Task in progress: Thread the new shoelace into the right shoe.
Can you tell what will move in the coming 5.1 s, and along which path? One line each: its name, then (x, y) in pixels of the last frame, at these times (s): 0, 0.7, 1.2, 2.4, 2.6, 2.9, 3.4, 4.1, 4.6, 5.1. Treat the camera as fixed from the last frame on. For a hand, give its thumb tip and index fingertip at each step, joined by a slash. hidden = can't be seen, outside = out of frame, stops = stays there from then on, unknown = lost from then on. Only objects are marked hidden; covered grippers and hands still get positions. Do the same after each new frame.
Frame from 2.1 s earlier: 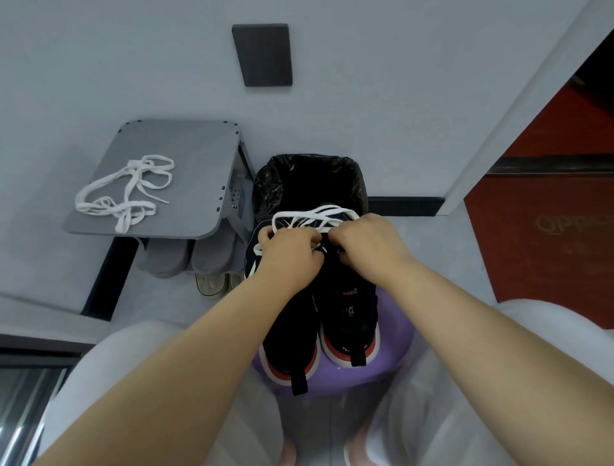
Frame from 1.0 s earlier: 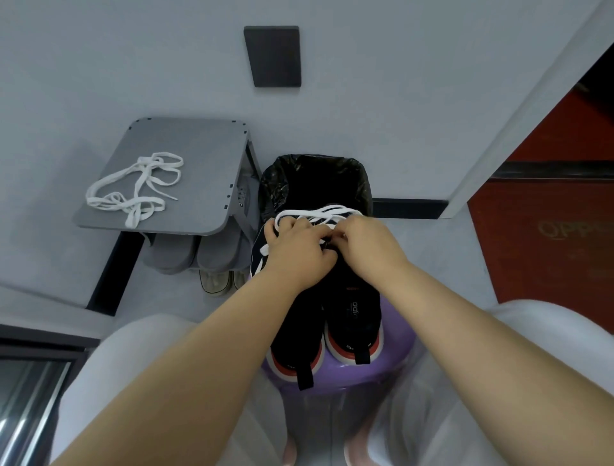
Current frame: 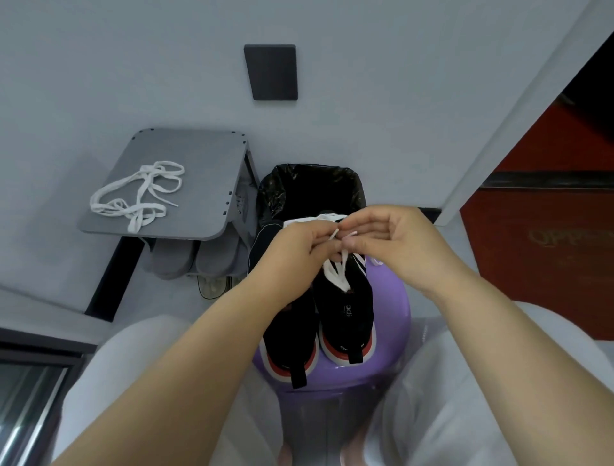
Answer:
white shoelace: (338, 258) (334, 258) (333, 256) (307, 244) (312, 238) (318, 236) (308, 238) (325, 241) (358, 204) (350, 250)
left hand: (341, 241)/(354, 232) (337, 234)/(353, 245) (339, 236)/(350, 250) (275, 247)/(273, 252) (312, 257)/(302, 249) (311, 255)/(310, 249) (299, 246)/(307, 258) (340, 263)/(313, 256) (313, 267)/(319, 242) (349, 265)/(327, 257)
right hand: (341, 242)/(337, 229) (336, 226)/(322, 212) (337, 232)/(331, 224) (303, 280)/(321, 238) (304, 282)/(324, 232) (306, 273)/(332, 199) (308, 277)/(324, 218) (321, 224)/(330, 228) (361, 130)/(353, 119) (351, 234)/(338, 228)

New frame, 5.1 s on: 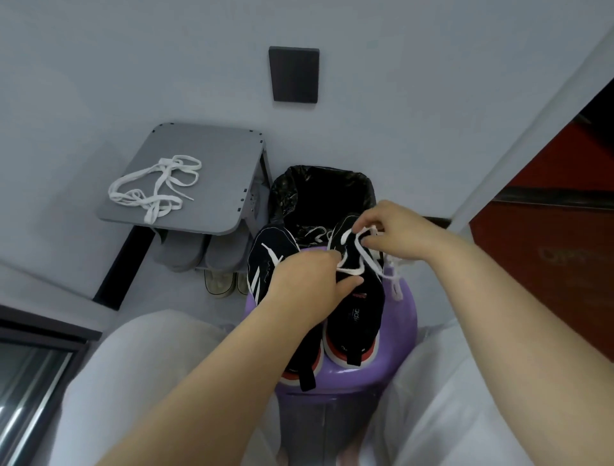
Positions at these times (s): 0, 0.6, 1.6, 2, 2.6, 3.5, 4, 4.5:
white shoelace: (363, 254) (304, 236) (334, 253) (334, 249) (337, 277) (321, 292) (341, 269) (339, 254)
left hand: (362, 269)/(340, 259) (297, 216)/(318, 233) (334, 243)/(350, 260) (334, 256)/(321, 253) (333, 256)/(348, 277) (349, 311)/(337, 330) (342, 277)/(319, 283) (361, 301)/(348, 300)
right hand: (364, 239)/(352, 231) (346, 239)/(340, 237) (346, 257)/(366, 256) (332, 261)/(338, 249) (339, 254)/(349, 257) (343, 260)/(348, 251) (333, 219)/(342, 228) (342, 261)/(339, 254)

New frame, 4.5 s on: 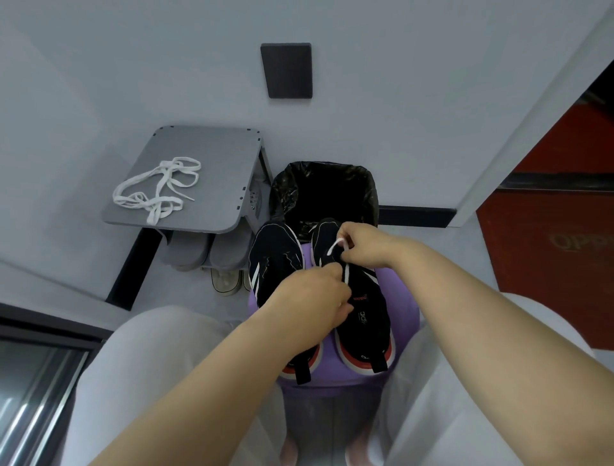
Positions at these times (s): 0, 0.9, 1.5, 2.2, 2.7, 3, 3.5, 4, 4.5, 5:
white shoelace: (337, 247) (347, 267) (345, 270) (294, 283) (266, 292) (286, 291) (303, 264) (299, 260) (326, 309) (349, 254)
left hand: (358, 293)/(346, 292) (340, 282)/(332, 273) (340, 287)/(335, 276) (300, 237)/(299, 250) (273, 186)/(289, 198) (348, 200)/(359, 208) (300, 211)/(296, 231) (295, 202)/(296, 222) (360, 241)/(356, 253) (353, 270)/(339, 253)
right hand: (342, 255)/(338, 248) (335, 234)/(337, 247) (346, 257)/(345, 247) (309, 231)/(319, 238) (387, 188)/(385, 195) (377, 214)/(368, 172) (413, 207)/(419, 219) (430, 190)/(432, 205) (343, 237)/(341, 257) (375, 254)/(367, 256)

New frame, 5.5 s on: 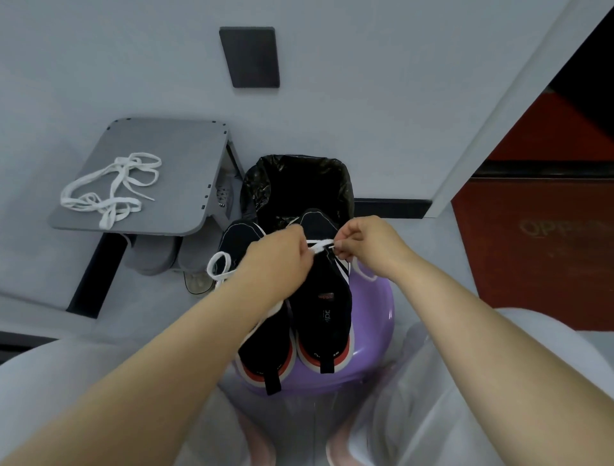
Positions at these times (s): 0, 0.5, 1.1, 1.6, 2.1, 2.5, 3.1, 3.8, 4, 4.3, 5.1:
white shoelace: (319, 247) (293, 259) (250, 269) (239, 270) (288, 258) (277, 261) (300, 254) (260, 265) (274, 263) (281, 260) (301, 260)
left hand: (313, 248)/(303, 252) (276, 259)/(279, 248) (327, 248)/(321, 240) (314, 247)/(314, 233) (317, 224)/(325, 239) (276, 233)/(281, 241) (289, 246)/(289, 245) (319, 263)/(315, 268) (327, 265)/(326, 268) (330, 261)/(328, 260) (296, 260)/(265, 280)
right hand: (340, 245)/(336, 249) (328, 247)/(325, 249) (333, 239)/(330, 240) (320, 252)/(321, 244) (337, 251)/(334, 240) (320, 239)/(316, 233) (344, 212)/(334, 221) (335, 228)/(339, 244) (330, 223)/(333, 231) (340, 219)/(332, 216) (334, 256)/(347, 241)

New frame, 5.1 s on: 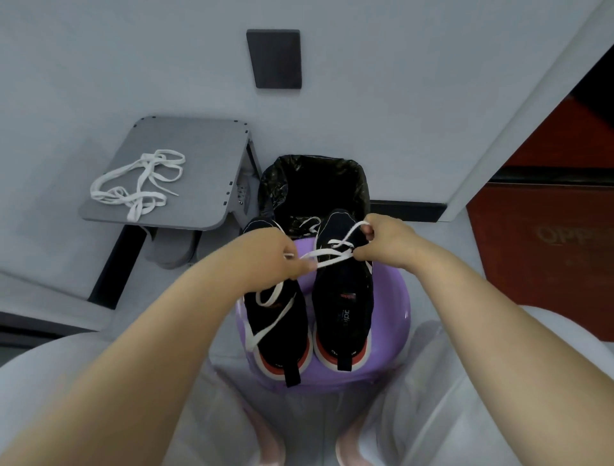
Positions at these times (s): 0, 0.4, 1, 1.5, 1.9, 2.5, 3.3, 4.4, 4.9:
white shoelace: (321, 257) (291, 255) (296, 252) (309, 268) (297, 285) (301, 268) (302, 252) (309, 240) (320, 246)
left hand: (318, 256)/(288, 275) (278, 193)/(276, 210) (292, 190)/(296, 204) (301, 268)/(289, 274) (269, 317)/(252, 310) (339, 227)/(347, 243) (298, 156)/(319, 136) (235, 190)/(232, 201) (319, 206)/(325, 214)
right hand: (353, 254)/(366, 240) (355, 257)/(363, 239) (355, 261)/(377, 242) (357, 256)/(357, 238) (357, 256)/(353, 241) (337, 252)/(324, 251) (330, 217)/(327, 236) (385, 198)/(376, 208) (347, 204)/(356, 202)

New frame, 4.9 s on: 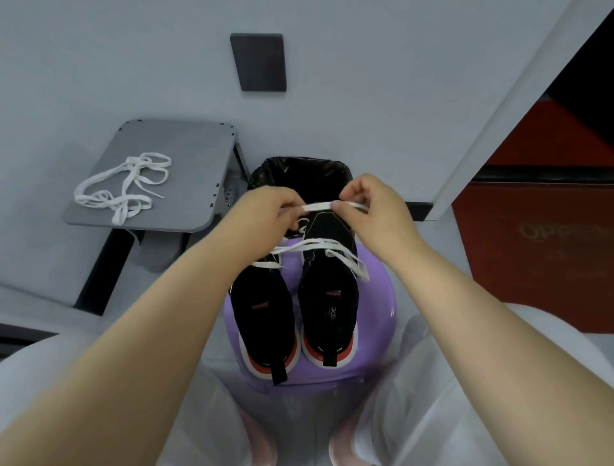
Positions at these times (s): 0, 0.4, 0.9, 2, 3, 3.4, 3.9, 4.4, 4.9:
white shoelace: (305, 245) (287, 244) (293, 245) (286, 305) (301, 324) (302, 326) (305, 327) (323, 271) (324, 272)
left hand: (303, 205)/(310, 214) (294, 201)/(287, 210) (279, 208)/(272, 205) (294, 237)/(303, 243) (293, 237)/(301, 238) (302, 242)/(306, 238) (311, 237)/(312, 226) (320, 248)/(314, 238) (317, 251)/(312, 239)
right hand: (331, 203)/(339, 201) (327, 240)/(324, 244) (320, 259)/(329, 258) (326, 317)/(327, 317) (309, 254)/(313, 245) (309, 255)/(312, 244) (312, 252)/(311, 255) (368, 199)/(368, 207) (321, 254)/(326, 255)

